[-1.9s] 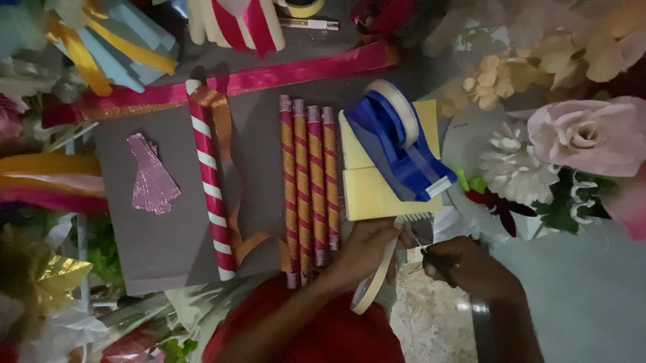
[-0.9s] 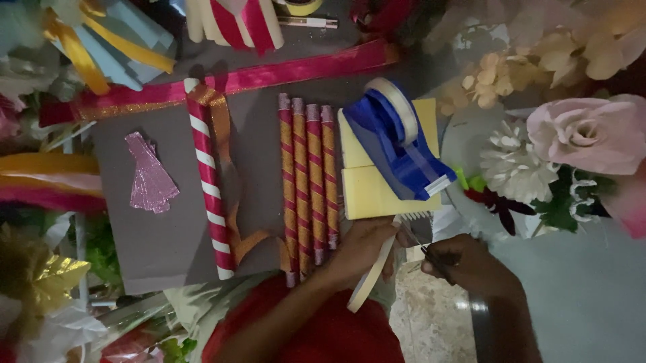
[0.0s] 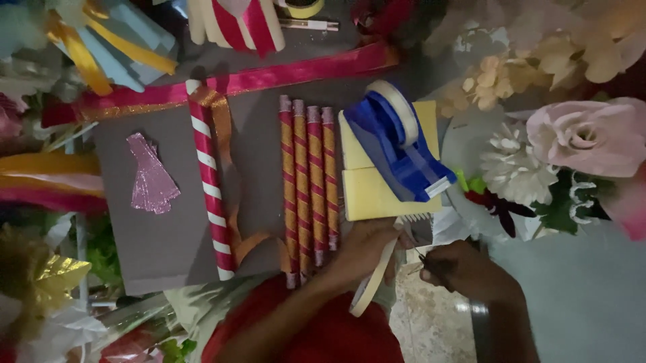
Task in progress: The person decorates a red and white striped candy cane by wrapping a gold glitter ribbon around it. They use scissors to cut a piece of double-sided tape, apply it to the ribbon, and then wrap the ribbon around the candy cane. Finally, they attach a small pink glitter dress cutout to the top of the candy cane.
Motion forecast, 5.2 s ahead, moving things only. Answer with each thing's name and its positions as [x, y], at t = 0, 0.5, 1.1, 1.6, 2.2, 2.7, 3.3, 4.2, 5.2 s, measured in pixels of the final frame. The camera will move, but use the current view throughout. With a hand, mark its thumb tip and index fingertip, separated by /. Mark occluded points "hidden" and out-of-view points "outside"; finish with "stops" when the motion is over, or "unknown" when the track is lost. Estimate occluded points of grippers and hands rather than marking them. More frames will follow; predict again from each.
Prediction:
black-handled scissors: [423, 258] [450, 258] [404, 232] [403, 225] [425, 261] [420, 255] [420, 260] [409, 240] [422, 262]
left hand: [398, 224]/[407, 250] [398, 220]/[405, 247] [393, 220]/[399, 248] [389, 229]/[394, 248] [393, 225]/[401, 247] [390, 224]/[399, 249] [392, 231]/[399, 253] [389, 221]/[388, 248] [387, 228]/[394, 249]
right hand: [422, 276]/[445, 281] [444, 255]/[452, 275] [398, 238]/[409, 235] [396, 240]/[410, 243] [425, 280]/[434, 287] [419, 269]/[441, 280] [426, 277]/[437, 283] [396, 265]/[405, 243] [423, 281]/[437, 288]

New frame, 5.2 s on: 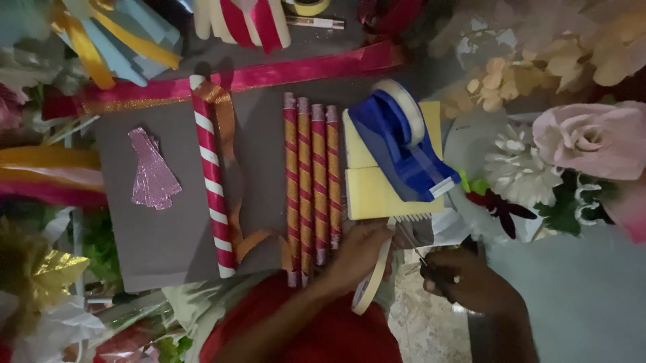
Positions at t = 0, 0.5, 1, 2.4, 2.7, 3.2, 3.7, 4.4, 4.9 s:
black-handled scissors: [423, 261] [419, 254] [420, 254] [393, 227] [393, 223] [424, 262] [416, 256] [417, 256] [418, 263]
left hand: [390, 227]/[397, 248] [391, 226]/[393, 251] [391, 227]/[395, 248] [384, 223]/[387, 244] [386, 223]/[386, 240] [386, 228]/[390, 250] stops
right hand: [424, 280]/[439, 287] [421, 272]/[432, 279] [421, 271]/[437, 282] [395, 250]/[404, 240] [392, 244]/[412, 246] [428, 281]/[439, 290] [416, 273]/[430, 284] [416, 269]/[433, 282] [417, 277]/[437, 286]

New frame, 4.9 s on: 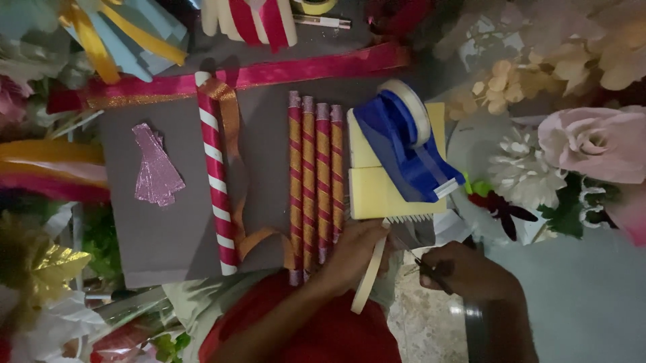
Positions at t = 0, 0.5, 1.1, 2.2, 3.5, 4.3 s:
black-handled scissors: [420, 263] [446, 257] [395, 225] [424, 262] [413, 258] [436, 256]
right hand: [418, 277]/[438, 286] [448, 275]/[457, 285] [397, 249]/[389, 224] [431, 273]/[442, 286] [417, 277]/[428, 283] [431, 251]/[450, 284]

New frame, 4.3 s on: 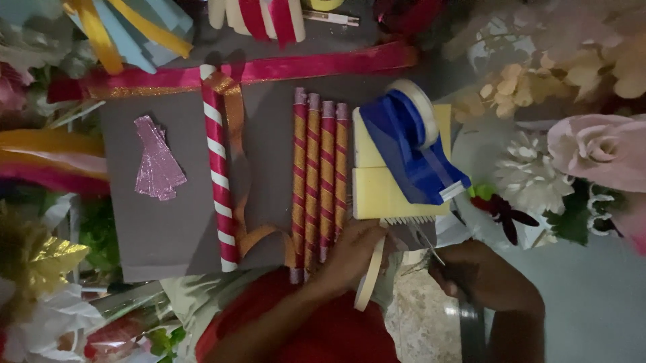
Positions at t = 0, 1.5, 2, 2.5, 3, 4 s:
black-handled scissors: [438, 257] [402, 232] [415, 263] [413, 256] [414, 257] [374, 202]
roll of double-sided tape: [369, 273] [369, 276] [371, 277] [371, 276] [371, 277] [289, 328]
left hand: [385, 225]/[392, 249] [383, 229]/[402, 235] [383, 232]/[391, 248] [385, 231]/[388, 250] [383, 230]/[390, 247] [309, 258]/[317, 278]
right hand: [433, 253]/[452, 286] [403, 255]/[399, 248] [427, 286]/[439, 284] [414, 273]/[425, 282] [411, 270]/[430, 282] [371, 213]/[398, 230]

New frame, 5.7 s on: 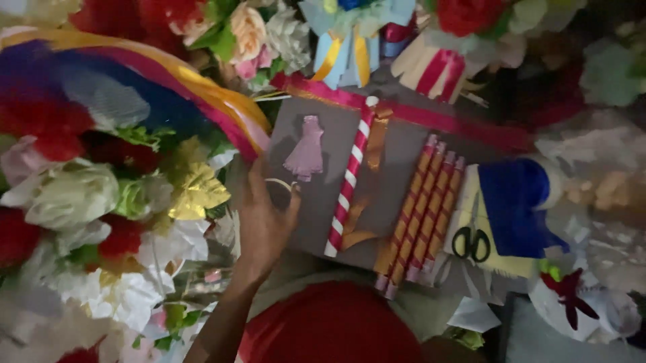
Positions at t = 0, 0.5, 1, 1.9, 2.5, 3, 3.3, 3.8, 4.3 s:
roll of double-sided tape: [275, 198] [285, 188] [277, 198] stops
red and white striped stick: [351, 176] [351, 176] [347, 188] [361, 211] [351, 236] [343, 238] [339, 238] [341, 238] [351, 233]
gold glitter ribbon: [367, 182] [367, 182] [367, 182] [387, 143] [381, 173] [373, 177] [373, 182] [372, 179] [383, 180]
left hand: [296, 191]/[259, 156] [312, 187]/[277, 156] [373, 134]/[356, 120] [388, 155]/[379, 152] [368, 180]/[382, 195] [364, 164]/[366, 216] [357, 152]/[358, 211] [365, 156]/[349, 219] [369, 164]/[366, 220]

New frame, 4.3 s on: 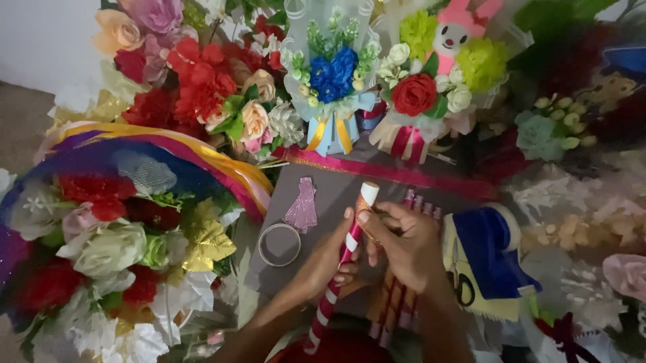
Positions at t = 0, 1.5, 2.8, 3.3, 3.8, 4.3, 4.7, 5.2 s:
red and white striped stick: [340, 268] [340, 255] [337, 262] [342, 249] [336, 243] [340, 252] [343, 241] [337, 235]
gold glitter ribbon: [368, 224] [369, 224] [365, 222] [370, 226] [364, 218] [365, 222] [367, 222] [361, 211]
left hand: [350, 209]/[351, 255] [349, 200]/[358, 254] [343, 201]/[343, 252] [352, 201]/[354, 251] [339, 186]/[339, 239] [344, 199]/[343, 248] [353, 198]/[356, 248] [337, 185]/[338, 237]
right hand: [363, 216]/[354, 212] [363, 211]/[360, 218] [359, 221]/[358, 229] [361, 214]/[362, 217] [357, 212]/[357, 226] [357, 218]/[354, 219] [359, 211]/[358, 210] [359, 211]/[360, 223]

